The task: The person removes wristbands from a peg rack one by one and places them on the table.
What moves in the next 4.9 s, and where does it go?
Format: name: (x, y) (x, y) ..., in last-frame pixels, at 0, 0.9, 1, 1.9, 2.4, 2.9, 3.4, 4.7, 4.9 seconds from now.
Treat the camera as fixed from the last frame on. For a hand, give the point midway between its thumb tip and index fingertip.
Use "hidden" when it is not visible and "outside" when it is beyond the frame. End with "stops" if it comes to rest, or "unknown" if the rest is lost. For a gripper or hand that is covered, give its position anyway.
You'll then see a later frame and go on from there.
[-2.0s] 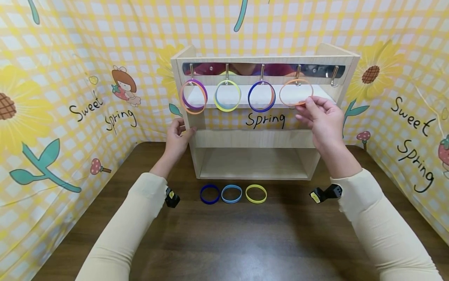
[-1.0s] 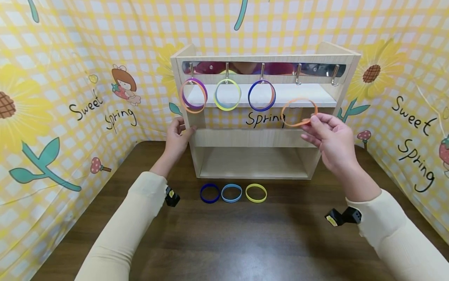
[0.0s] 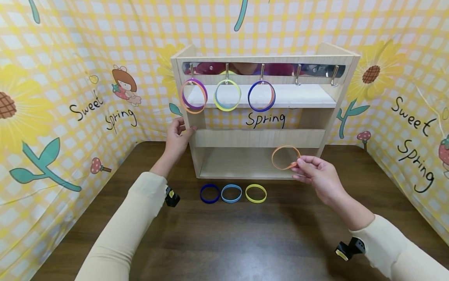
orange silicone wristband: (286, 158) (283, 180) (283, 183) (282, 192) stops
right hand: (288, 159) (285, 181) (284, 183) (284, 190) (282, 192) (281, 194) (281, 194) (276, 160) (276, 149)

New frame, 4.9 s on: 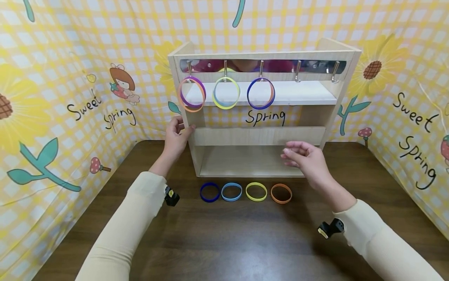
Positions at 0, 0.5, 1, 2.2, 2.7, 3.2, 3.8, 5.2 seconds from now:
dark blue silicone wristband: (261, 93) (261, 93) (261, 93) (260, 92) (265, 89) (275, 103) (289, 128) (303, 172)
right hand: (276, 147) (269, 125) (262, 109) (261, 100) (265, 98) (276, 109) (290, 132) (304, 173)

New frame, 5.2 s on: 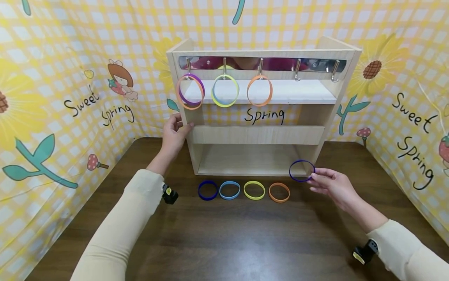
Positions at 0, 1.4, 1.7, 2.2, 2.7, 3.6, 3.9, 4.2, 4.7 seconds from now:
dark blue silicone wristband: (302, 171) (303, 191) stops
right hand: (302, 172) (303, 190) (303, 191) (302, 191) (304, 190) (289, 160) (281, 146) (273, 136) (265, 115)

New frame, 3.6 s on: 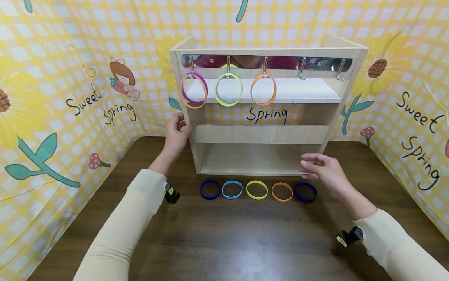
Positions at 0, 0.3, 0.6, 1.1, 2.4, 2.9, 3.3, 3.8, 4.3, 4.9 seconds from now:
orange silicone wristband: (263, 89) (263, 89) (263, 89) (263, 89) (262, 90) (264, 87) (268, 81) (277, 86) (292, 102) (277, 130)
right hand: (292, 159) (285, 145) (277, 135) (268, 115) (261, 98) (265, 95) (270, 91) (280, 93) (294, 107) (280, 134)

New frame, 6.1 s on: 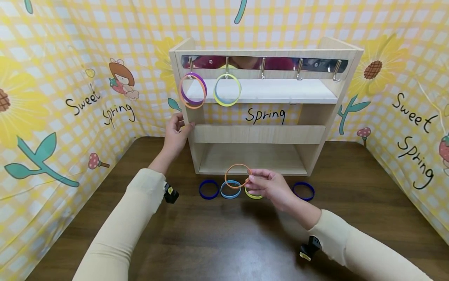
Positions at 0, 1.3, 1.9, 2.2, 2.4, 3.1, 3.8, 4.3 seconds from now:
orange silicone wristband: (238, 176) (209, 209) (208, 213) stops
right hand: (241, 175) (212, 203) (209, 207) (209, 207) (210, 207) (215, 186) (225, 135) (229, 111)

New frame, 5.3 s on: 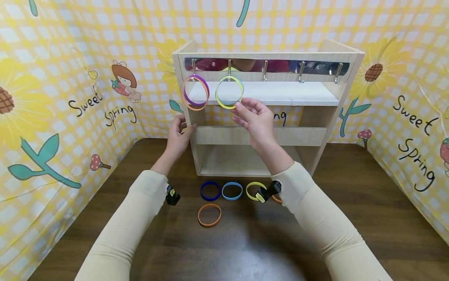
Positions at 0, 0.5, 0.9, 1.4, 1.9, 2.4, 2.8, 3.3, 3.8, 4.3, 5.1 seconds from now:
yellow silicone wristband: (229, 93) (229, 92) (230, 88) (226, 92) (229, 122) (236, 142) (236, 154) (232, 175) (233, 192) (236, 204) (237, 213)
right hand: (231, 103) (231, 103) (233, 97) (231, 102) (235, 126) (240, 145) (240, 156) (236, 176) (235, 192) (239, 202) (239, 209)

